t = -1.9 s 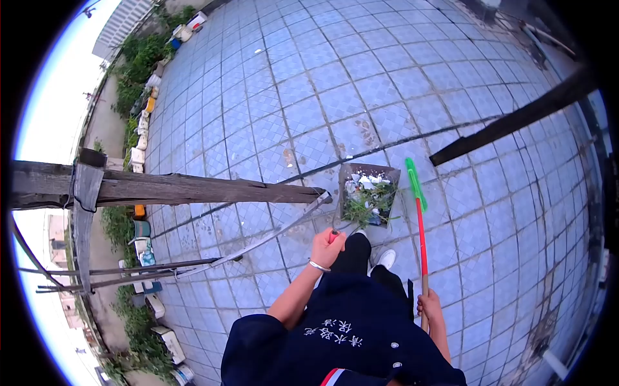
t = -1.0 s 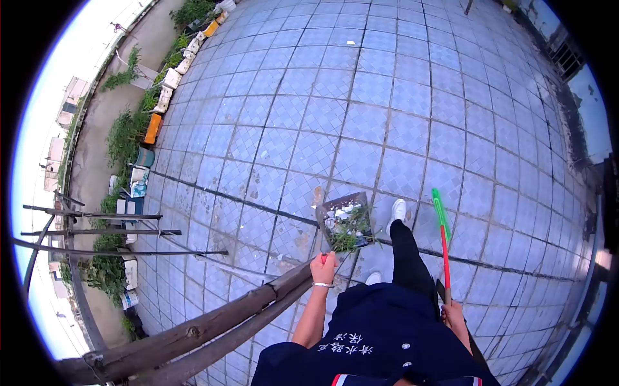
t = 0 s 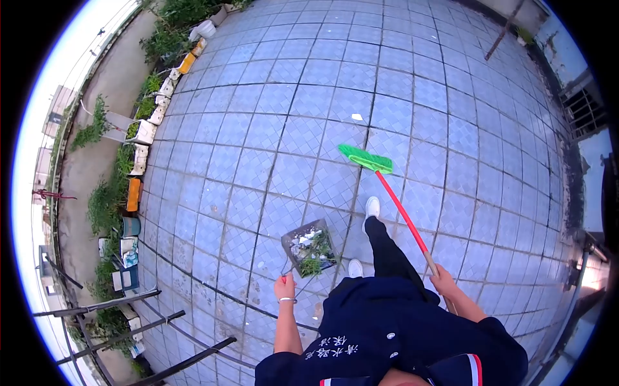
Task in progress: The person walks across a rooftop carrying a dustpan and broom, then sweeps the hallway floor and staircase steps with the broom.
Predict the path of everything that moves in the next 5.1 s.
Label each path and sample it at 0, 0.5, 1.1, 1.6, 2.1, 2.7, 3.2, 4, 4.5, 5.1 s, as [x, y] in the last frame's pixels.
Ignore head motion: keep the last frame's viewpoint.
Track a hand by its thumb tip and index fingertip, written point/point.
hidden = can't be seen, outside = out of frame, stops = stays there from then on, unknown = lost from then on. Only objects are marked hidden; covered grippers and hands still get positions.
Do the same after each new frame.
green broom with red handle: [406, 220] [377, 116] [345, 126] [362, 138] [379, 145] [462, 265] [476, 306] [528, 314] [552, 319] [571, 322]
dark long-handled dustpan: [309, 250] [312, 146] [311, 129] [318, 136] [331, 136] [397, 149] [492, 182] [555, 243] [562, 259] [582, 274]
left hand: [290, 273]/[291, 281] [301, 171]/[298, 178] [319, 134]/[314, 142] [311, 148]/[306, 153] [316, 150]/[307, 153] [374, 130]/[369, 136] [487, 159]/[486, 161] [561, 218]/[560, 220] [569, 244]/[569, 245] [590, 256]/[590, 258]
right hand: [433, 277]/[433, 268] [406, 147]/[405, 138] [374, 140]/[376, 142] [380, 162]/[382, 157] [411, 184]/[408, 179] [441, 281]/[441, 282] [465, 302]/[464, 304] [524, 311]/[522, 311] [552, 312]/[550, 313] [569, 321]/[567, 322]

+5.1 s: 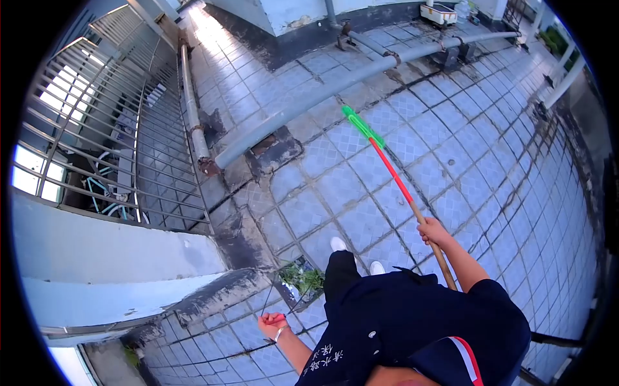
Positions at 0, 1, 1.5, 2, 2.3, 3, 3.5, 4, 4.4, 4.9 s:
green broom with red handle: [400, 185] [332, 83] [295, 60] [267, 46] [253, 41] [232, 31] [221, 22] [210, 24] [203, 24] [199, 23]
dark long-handled dustpan: [298, 283] [225, 96] [214, 70] [208, 55] [206, 49] [204, 54] [189, 47] [181, 32] [183, 29] [186, 28]
left hand: [258, 316]/[262, 318] [175, 116]/[180, 117] unknown
right hand: [419, 229]/[420, 227] [352, 105]/[354, 106] unknown

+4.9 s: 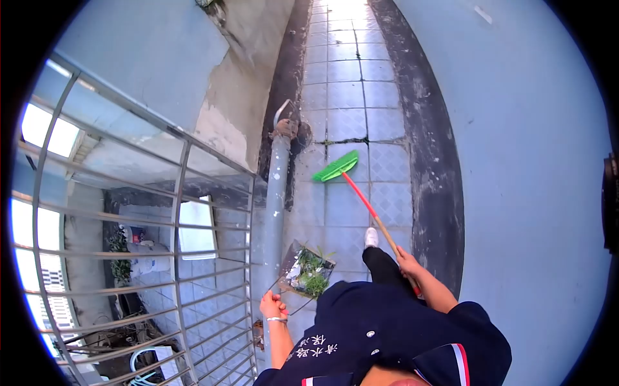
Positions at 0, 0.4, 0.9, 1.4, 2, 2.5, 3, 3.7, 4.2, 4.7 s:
green broom with red handle: [368, 207] [370, 146] [359, 91] [346, 56] [370, 29] [347, 30] [376, 22] [369, 36] [366, 29] outside
dark long-handled dustpan: [307, 271] [308, 185] [320, 134] [343, 103] [355, 74] [344, 50] [342, 61] [333, 71] [334, 66] [338, 25]
left hand: [269, 292]/[271, 294] [271, 226]/[274, 229] [294, 161]/[298, 165] [338, 118]/[343, 122] [360, 87]/[363, 89] [357, 56]/[363, 59] [353, 65]/[353, 71] [349, 71]/[347, 77] [349, 67]/[347, 73] [331, 25]/[327, 29]
right hand: [397, 258]/[397, 247] [409, 189]/[407, 179] [400, 116]/[397, 112] [387, 64]/[381, 63] [403, 21]/[398, 22] [377, 35]/[369, 32] [408, 21]/[403, 22] [397, 21]/[390, 27] [391, 17]/[387, 24] outside/[395, 1]

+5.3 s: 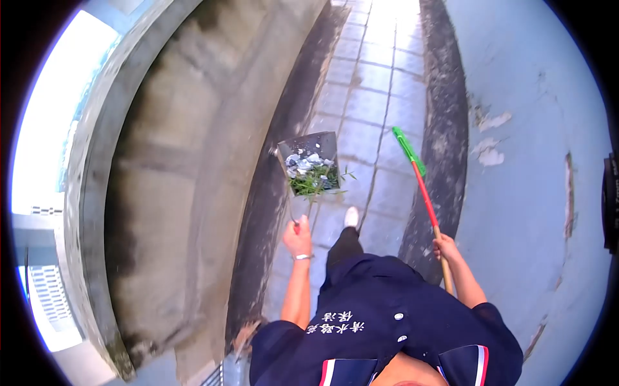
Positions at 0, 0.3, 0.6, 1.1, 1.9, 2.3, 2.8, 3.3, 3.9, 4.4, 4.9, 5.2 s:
green broom with red handle: [428, 205] [453, 148] [443, 91] [429, 20] outside outside outside outside outside outside outside outside
dark long-handled dustpan: [310, 165] [354, 81] [364, 81] [375, 34] outside outside outside outside outside outside outside outside
left hand: [303, 221]/[302, 230] [310, 96]/[310, 106] [323, 82]/[325, 89] [354, 57]/[357, 60] outside outside outside outside outside outside outside outside
right hand: [434, 244]/[434, 242] [453, 186]/[452, 186] [455, 127]/[455, 128] [453, 43]/[452, 45] outside outside outside outside outside outside outside outside

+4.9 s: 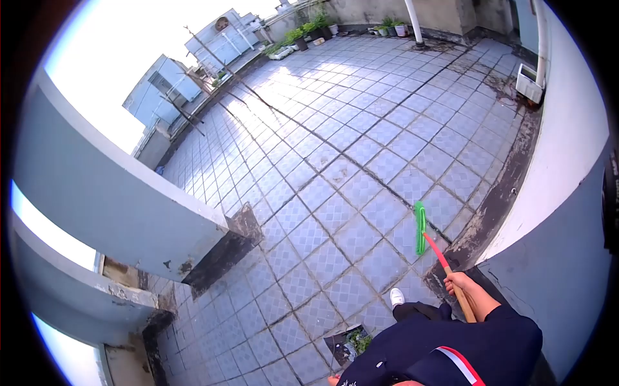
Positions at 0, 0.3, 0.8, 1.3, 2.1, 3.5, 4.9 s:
green broom with red handle: [440, 257] [374, 220] [407, 154] [425, 118] [452, 80] [485, 47] [500, 26]
dark long-handled dustpan: [348, 345] [327, 308] [318, 232] [331, 145] [377, 103] [440, 49] [471, 29]
left hand: [329, 373]/[334, 373] [308, 327]/[314, 327] [307, 237]/[310, 237] [322, 154]/[324, 155] [364, 101]/[364, 101] [429, 46]/[430, 46] [462, 24]/[463, 25]
right hand: [445, 280]/[448, 281] [390, 247]/[393, 248] [416, 173]/[417, 175] [432, 127]/[432, 129] [446, 86]/[446, 87] [484, 49]/[484, 50] [499, 26]/[500, 26]

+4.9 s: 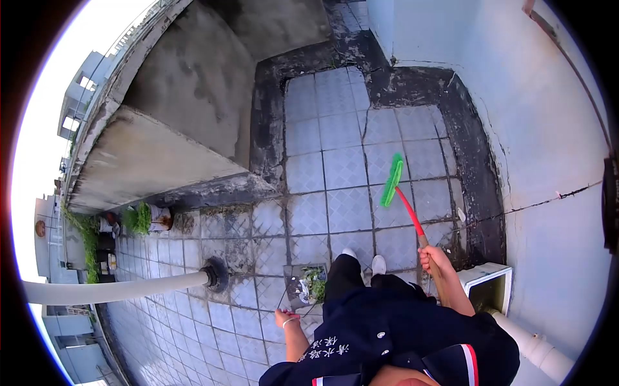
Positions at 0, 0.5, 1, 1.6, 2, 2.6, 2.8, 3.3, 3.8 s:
green broom with red handle: [415, 220] [390, 117] [313, 60] [302, 60] [285, 59] [276, 54] [274, 55] [276, 57] [281, 60]
dark long-handled dustpan: [306, 286] [302, 169] [299, 81] [294, 58] [296, 59] [300, 67] [299, 66] [291, 58] [290, 51]
tuft of green weeds: hidden [337, 66] [337, 66] [337, 66] [337, 66] [341, 68] [336, 70] [305, 80] hidden
left hand: [278, 308]/[282, 310] [282, 181]/[286, 184] [273, 92]/[278, 96] [293, 66]/[293, 67] [290, 58]/[291, 58] [282, 56]/[285, 55] stops
right hand: [422, 250]/[428, 254] [402, 145]/[405, 147] [351, 69]/[354, 69] [334, 44]/[336, 47] [335, 67]/[334, 68] [335, 69]/[338, 71] [332, 67]/[335, 70] [307, 78]/[308, 79] [315, 50]/[319, 54]

